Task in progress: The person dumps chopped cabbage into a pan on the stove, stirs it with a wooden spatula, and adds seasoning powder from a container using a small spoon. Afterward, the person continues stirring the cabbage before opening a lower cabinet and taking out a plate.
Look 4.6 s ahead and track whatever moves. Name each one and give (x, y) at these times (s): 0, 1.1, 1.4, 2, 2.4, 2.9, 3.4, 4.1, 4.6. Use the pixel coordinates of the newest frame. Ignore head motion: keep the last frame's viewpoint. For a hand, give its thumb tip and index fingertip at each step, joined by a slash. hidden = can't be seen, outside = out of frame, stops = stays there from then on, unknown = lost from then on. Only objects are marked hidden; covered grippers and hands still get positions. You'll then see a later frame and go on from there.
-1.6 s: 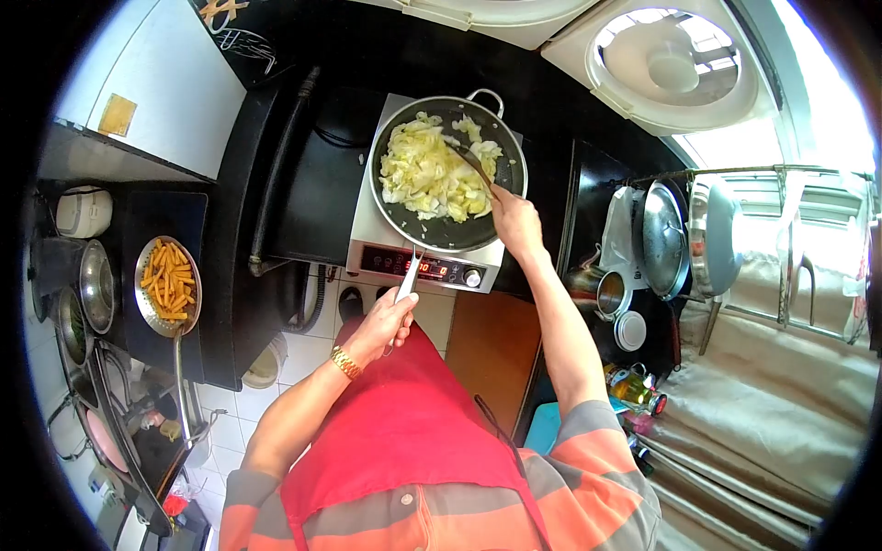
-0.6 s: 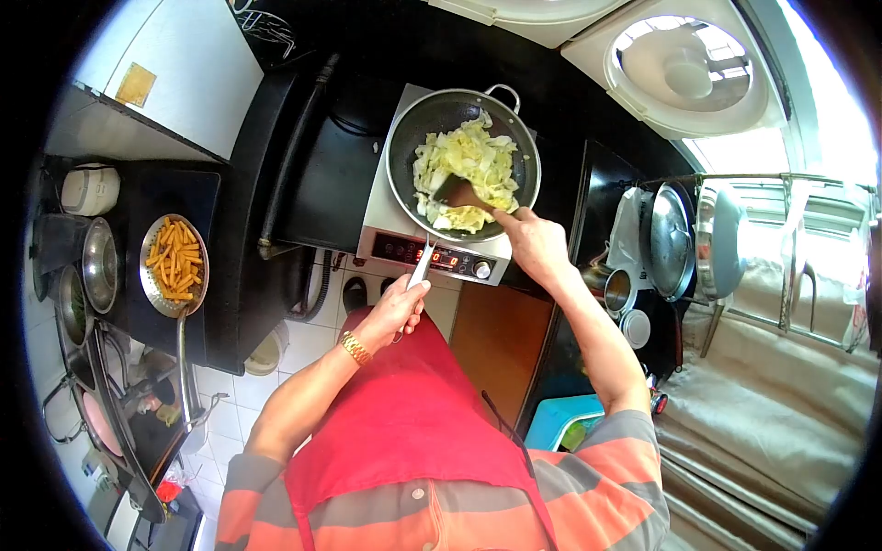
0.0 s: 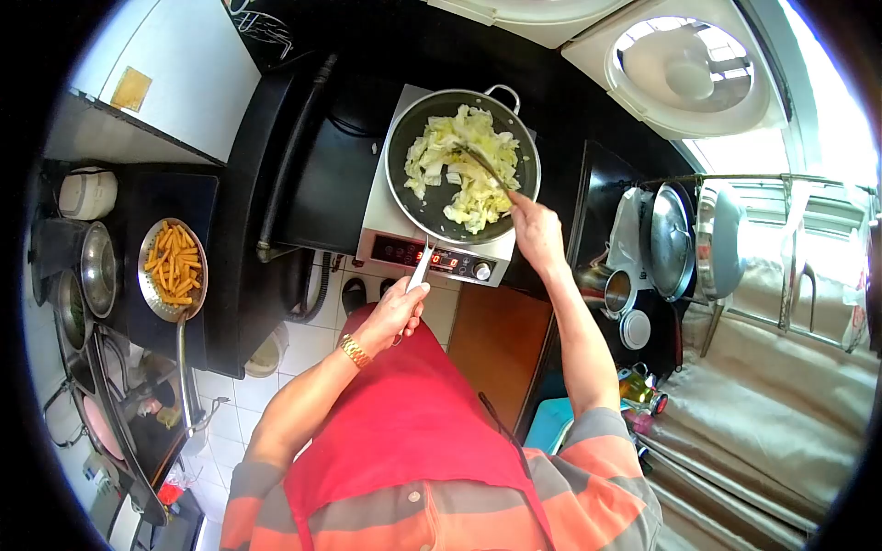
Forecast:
wooden spatula: (489, 168) (489, 168) (480, 181) (492, 233) (498, 242) (502, 234) (524, 246) (475, 143) (508, 172)
left hand: (427, 286)/(422, 295) (428, 288)/(422, 294) (409, 284)/(402, 295) (370, 148)/(363, 146) (374, 150)/(366, 148) (362, 137)/(358, 140) (402, 212)/(401, 206) (417, 282)/(417, 295) (423, 286)/(425, 296)
right hand: (515, 208)/(514, 195) (521, 194)/(518, 180) (510, 214)/(508, 198) (511, 288)/(515, 270) (513, 300)/(517, 283) (515, 290)/(519, 273) (548, 275)/(544, 259) (491, 178)/(492, 166) (517, 207)/(519, 194)

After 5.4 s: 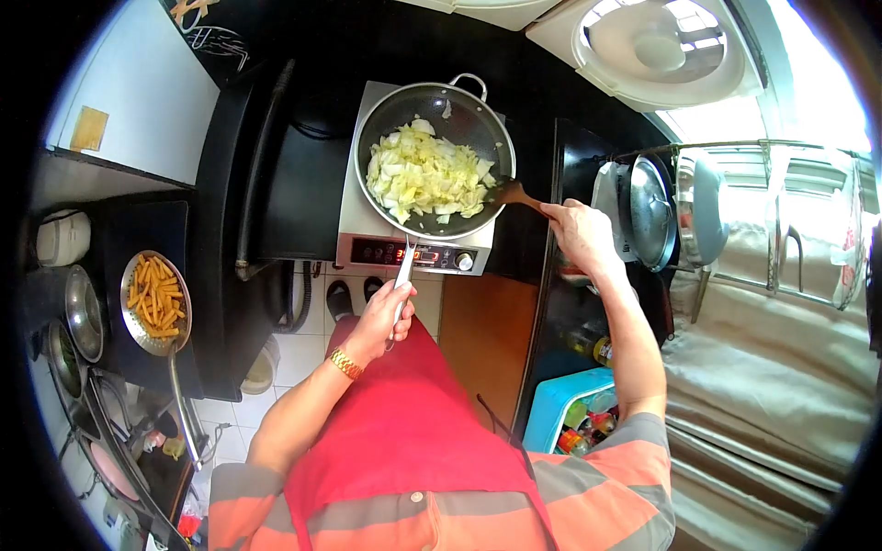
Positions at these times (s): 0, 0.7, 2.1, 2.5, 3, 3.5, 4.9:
wooden spatula: (522, 197) (438, 220) (462, 138) (435, 141) (454, 183) (483, 203) (466, 168)
right hand: (548, 223)/(543, 207) (470, 243)/(466, 228) (477, 172)/(476, 159) (448, 164)/(446, 150) (497, 212)/(486, 197) (523, 232)/(511, 218) (504, 194)/(493, 178)

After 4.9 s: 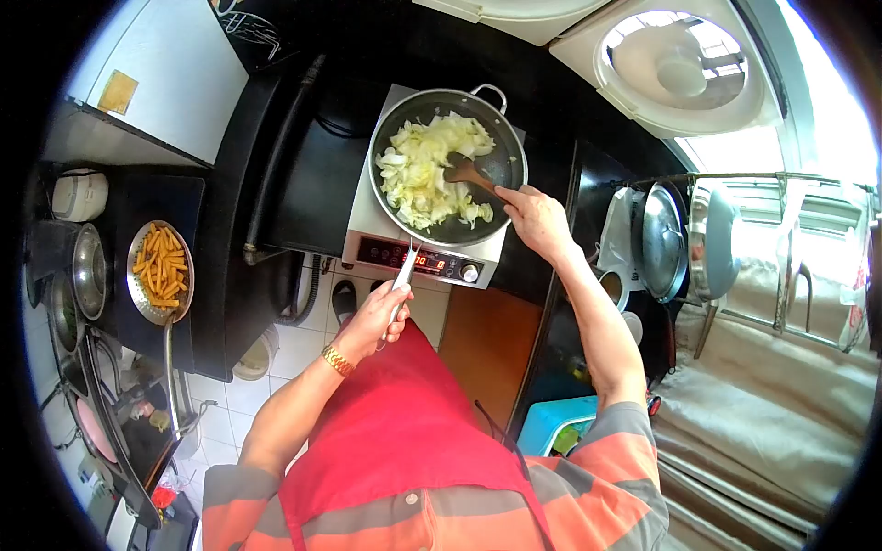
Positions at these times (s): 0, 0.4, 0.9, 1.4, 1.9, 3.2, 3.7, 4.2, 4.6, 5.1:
wooden spatula: (478, 178) (459, 220) (460, 163) (473, 201) (486, 185) (500, 228) (479, 157) (523, 199) (485, 174) (475, 188)
right hand: (513, 208)/(504, 191) (489, 242)/(484, 227) (480, 198)/(479, 184) (500, 231)/(495, 216) (502, 221)/(497, 206) (523, 250)/(516, 238) (497, 189)/(494, 177) (549, 229)/(541, 214) (517, 208)/(509, 189) (499, 218)/(497, 200)

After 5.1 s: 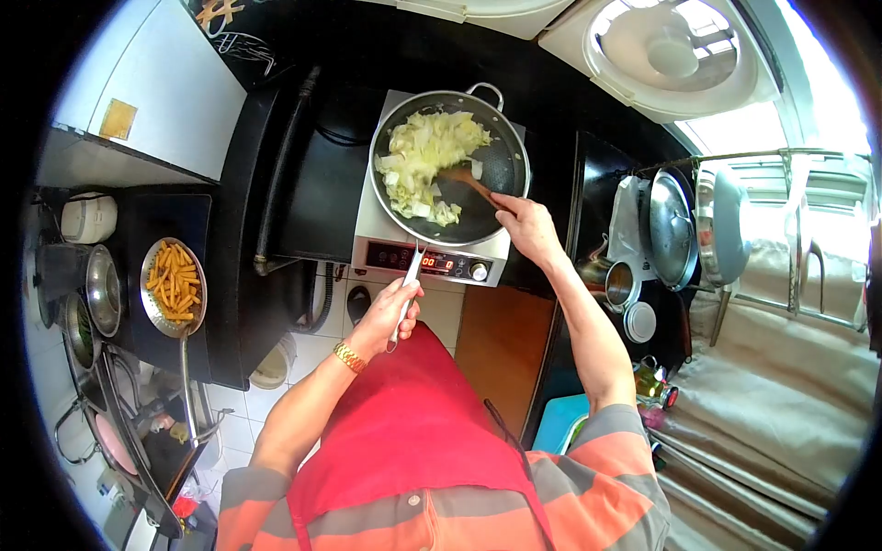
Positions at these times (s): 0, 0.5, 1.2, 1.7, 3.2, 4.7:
wooden spatula: (477, 186) (440, 201) (488, 175) (488, 163) (477, 238) (459, 230)
right hand: (502, 215)/(499, 196) (462, 225)/(460, 213) (508, 205)/(507, 190) (516, 192)/(509, 171) (506, 257)/(500, 245) (469, 263)/(470, 244)

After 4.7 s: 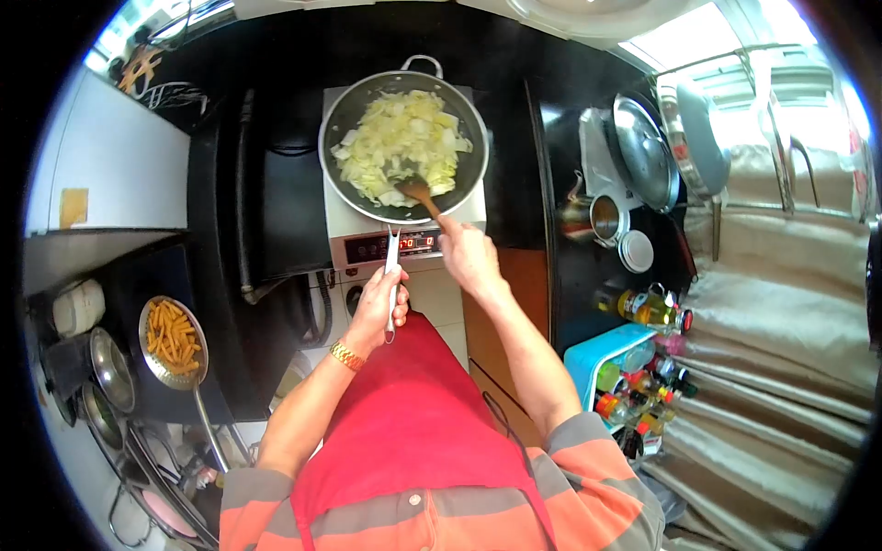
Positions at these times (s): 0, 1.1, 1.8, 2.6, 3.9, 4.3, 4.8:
seasoning jar with green flip lid: (608, 377) (606, 373) (618, 361) (449, 294) (404, 254) (400, 253) (401, 247)
small white spoon: hidden hidden hidden (450, 293) hidden (407, 260) (424, 248)
left hand: (396, 268)/(403, 280) (520, 377)/(516, 372) (607, 370)/(592, 359) (426, 335)/(424, 324) (397, 295)/(394, 291) (391, 298)/(387, 293) (387, 292)/(383, 288)
right hand: (445, 234)/(442, 214) (597, 380)/(619, 362) (601, 367)/(630, 335) (478, 289)/(465, 277) (414, 269)/(414, 267) (424, 262)/(421, 255) (450, 248)/(443, 244)

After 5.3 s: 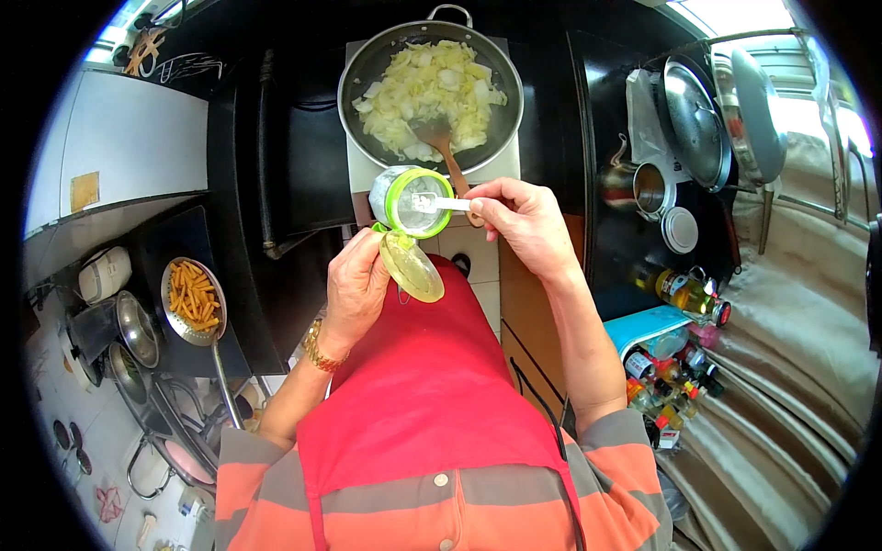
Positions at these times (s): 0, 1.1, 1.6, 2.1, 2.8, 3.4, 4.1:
seasoning jar with green flip lid: (411, 202) (368, 199) (448, 211) (428, 210) (394, 202) (634, 350) (632, 354)
small white spoon: (442, 204) (468, 132) (466, 167) (464, 209) (490, 134) hidden hidden
left hand: (397, 252)/(396, 249) (361, 240)/(358, 238) (435, 257)/(431, 251) (417, 254)/(412, 250) (387, 242)/(383, 238) (613, 362)/(601, 350) (506, 267)/(507, 255)
right hand: (473, 201)/(465, 198) (492, 140)/(487, 138) (462, 229)/(463, 225) (493, 209)/(489, 205) (514, 144)/(511, 138) (612, 372)/(660, 332) (624, 356)/(649, 347)

